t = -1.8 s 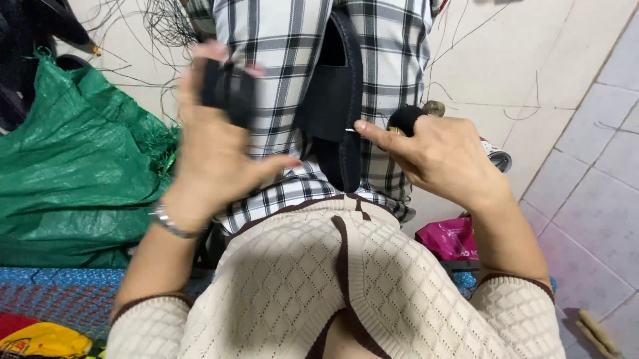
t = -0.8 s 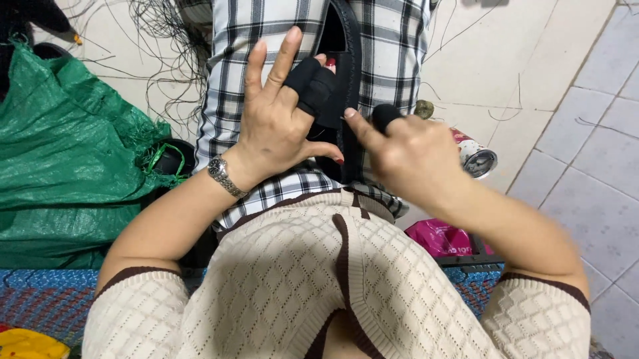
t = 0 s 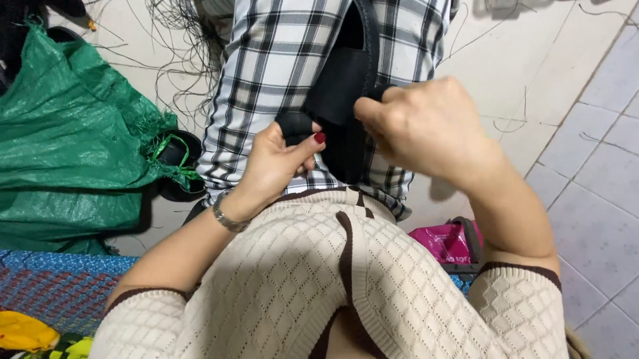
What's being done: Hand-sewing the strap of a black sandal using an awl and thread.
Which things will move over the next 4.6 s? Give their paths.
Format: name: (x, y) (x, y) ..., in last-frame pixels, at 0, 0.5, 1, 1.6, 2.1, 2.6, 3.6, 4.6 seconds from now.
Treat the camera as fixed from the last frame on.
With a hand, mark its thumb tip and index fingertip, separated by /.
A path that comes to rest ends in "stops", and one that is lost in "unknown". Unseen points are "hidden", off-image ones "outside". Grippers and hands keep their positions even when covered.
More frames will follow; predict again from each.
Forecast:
wooden-handled awl: hidden hidden (393, 132) (415, 144) (435, 155) (408, 156) (460, 128) hidden
black sewing thread: (321, 140) (325, 145) (306, 152) (353, 131) (392, 114) (387, 114) (396, 104) (452, 114)
left hand: (319, 143)/(316, 131) (306, 154)/(308, 141) (266, 174)/(273, 156) (324, 141)/(321, 135) (278, 146)/(275, 132) (295, 141)/(291, 126) (301, 146)/(294, 142) (308, 196)/(327, 179)
right hand: (380, 110)/(385, 121) (428, 132)/(409, 118) (398, 133)/(369, 110) (377, 105)/(380, 116) (380, 145)/(409, 115) (419, 148)/(404, 126) (468, 108)/(459, 85) unknown

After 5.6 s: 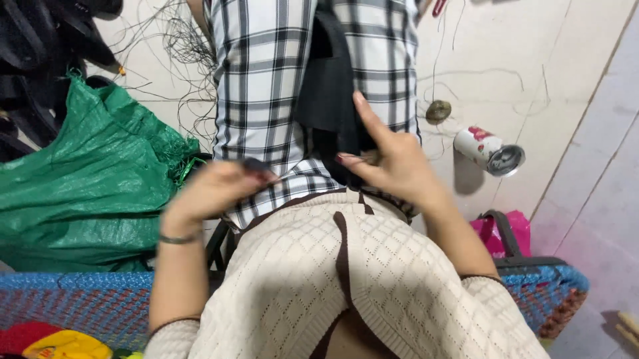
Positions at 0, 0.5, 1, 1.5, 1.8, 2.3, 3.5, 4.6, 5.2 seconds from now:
black slide sandal: (329, 97) (329, 97) (329, 97) (323, 95) (321, 95) (319, 93) (327, 97) (308, 82) (308, 82)
wooden-handled awl: (369, 158) (434, 99) (447, 97) (375, 116) (371, 116) (362, 125) hidden (346, 107) (404, 125)
black sewing thread: (424, 135) (399, 97) (399, 97) hidden hidden hidden hidden hidden (390, 146)
left hand: (253, 175)/(250, 191) (199, 105)/(182, 75) (328, 155)/(285, 69) (340, 155)/(308, 66) (342, 153)/(310, 64) (343, 147)/(315, 83) (328, 193)/(301, 156) (299, 137)/(298, 128) (281, 152)/(280, 133)
right hand: (351, 155)/(358, 98) (435, 103)/(435, 97) (434, 102)/(423, 76) (376, 127)/(346, 107) (375, 125)/(341, 102) (371, 135)/(342, 115) (380, 98)/(380, 92) (347, 108)/(355, 105) (404, 136)/(390, 101)

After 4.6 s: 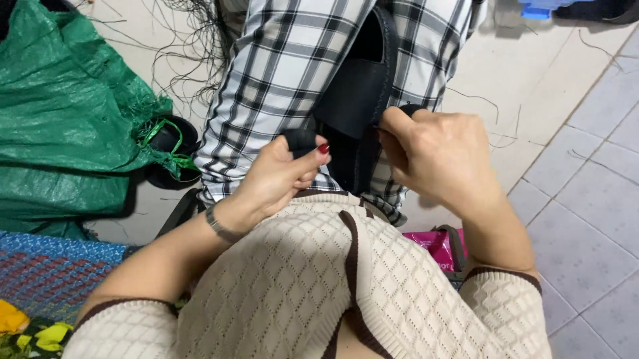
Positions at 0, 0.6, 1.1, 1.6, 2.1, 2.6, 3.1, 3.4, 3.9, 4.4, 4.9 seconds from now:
black slide sandal: (359, 100) (359, 100) (374, 108) (361, 105) stops
wooden-handled awl: (384, 132) (439, 165) (447, 148) (428, 173) (414, 169) (401, 164) (418, 147) (415, 145) (422, 142) (425, 144) (407, 141)
black sewing thread: hidden (389, 143) (399, 140) (397, 149) (487, 145) (375, 140) (382, 126) (382, 126) (378, 123) (380, 126) (278, 116)
left hand: (326, 148)/(324, 136) (303, 159)/(306, 139) (390, 178)/(369, 151) (350, 180)/(336, 158) (122, 102)/(109, 74) (324, 161)/(309, 161) (326, 175)/(325, 173) (322, 171)/(331, 165) (330, 173)/(325, 172) (324, 168)/(294, 170) (190, 82)/(170, 95)
right hand: (386, 133)/(394, 132) (436, 175)/(430, 138) (408, 147)/(414, 139) (433, 171)/(432, 158) (576, 150)/(567, 146) (390, 142)/(397, 146) (400, 125)/(407, 134) (398, 124)/(404, 135) (400, 121)/(405, 131) (399, 125)/(402, 136) (409, 144)/(396, 120)

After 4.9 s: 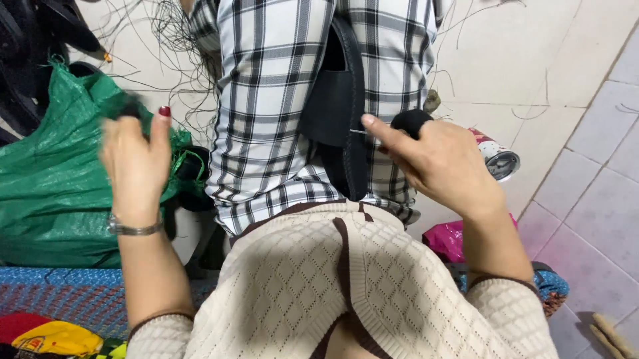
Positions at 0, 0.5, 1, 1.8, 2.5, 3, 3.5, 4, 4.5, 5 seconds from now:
wooden-handled awl: (389, 137) (392, 132) (367, 128) (354, 125) (395, 146) (453, 138) (517, 119) (406, 143) (389, 129) (392, 129)
black sewing thread: (270, 128) hidden hidden hidden (298, 155) (400, 118) (428, 130) (363, 136) hidden hidden
left hand: (178, 113)/(165, 128) (347, 164)/(340, 77) (355, 159)/(333, 86) (318, 153)/(315, 150) (287, 160)/(283, 146) (246, 151)/(235, 139) (299, 169)/(284, 157) (307, 174)/(288, 174) (187, 112)/(142, 92) (342, 169)/(332, 65)
right hand: (393, 139)/(374, 117) (403, 134)/(362, 114) (374, 138)/(358, 119) (361, 111)/(373, 120) (367, 163)/(365, 158) (469, 116)/(460, 91) (447, 131)/(439, 105) (374, 130)/(376, 130) (385, 133)/(362, 114) (396, 139)/(364, 114)

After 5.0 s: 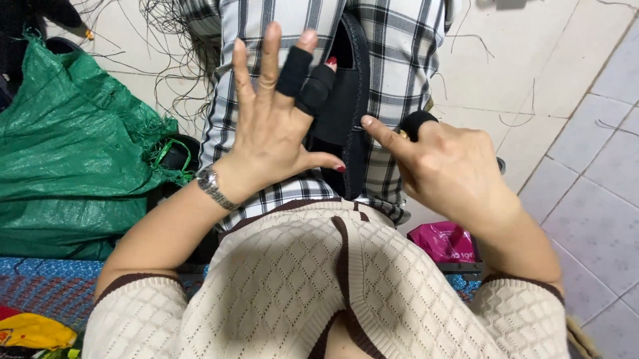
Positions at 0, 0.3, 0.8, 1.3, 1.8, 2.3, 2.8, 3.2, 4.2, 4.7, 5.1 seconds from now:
wooden-handled awl: (399, 134) (392, 134) (382, 138) (372, 123) (416, 153) (375, 120) (436, 160) (424, 156) (424, 140) (414, 129) (401, 134)
black sewing thread: hidden hidden hidden hidden (317, 181) (334, 157) (387, 136) (375, 137) (379, 111) (370, 115) (276, 140)
left hand: (341, 170)/(340, 62) (349, 163)/(347, 64) (358, 159)/(335, 87) (345, 152)/(318, 65) (308, 194)/(316, 180) (321, 138)/(320, 138) (287, 158)/(288, 134) (272, 146)/(263, 124) (301, 169)/(299, 144) (309, 167)/(287, 154) (213, 167)/(214, 171)
right hand: (401, 144)/(370, 116) (392, 148)/(370, 113) (389, 144)/(365, 120) (373, 130)/(369, 110) (329, 185)/(328, 169) (388, 121)/(390, 122) (447, 180)/(429, 148) (389, 171)/(389, 169) (417, 139)/(407, 115) (384, 114)/(387, 120) (397, 133)/(380, 106)

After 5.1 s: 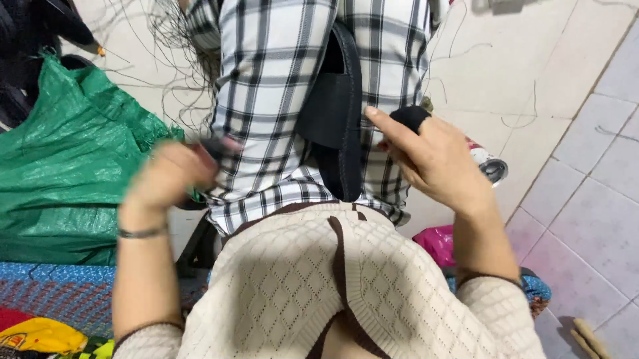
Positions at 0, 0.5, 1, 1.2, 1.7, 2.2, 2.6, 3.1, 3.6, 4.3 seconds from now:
wooden-handled awl: (391, 143) (387, 136) (366, 133) (379, 135) (360, 132) (394, 138) (422, 143) (380, 151) (383, 149) (387, 146)
black sewing thread: (275, 150) hidden hidden hidden (316, 166) (347, 145) (380, 123) (365, 124) (437, 125) (354, 133)
left hand: (213, 176)/(214, 180) (334, 172)/(329, 77) (345, 161)/(335, 81) (285, 163)/(276, 164) (301, 175)/(304, 171) (311, 158)/(310, 155) (266, 169)/(266, 153) (278, 169)/(268, 153) (245, 154)/(235, 176) (307, 189)/(284, 200)
right hand: (389, 142)/(372, 116) (396, 145)/(362, 118) (371, 141)/(362, 123) (383, 144)/(379, 111) (352, 137)/(359, 124) (409, 153)/(377, 119) (380, 149)/(396, 117) (397, 132)/(385, 117) (605, 105)/(615, 94) (360, 131)/(364, 134)

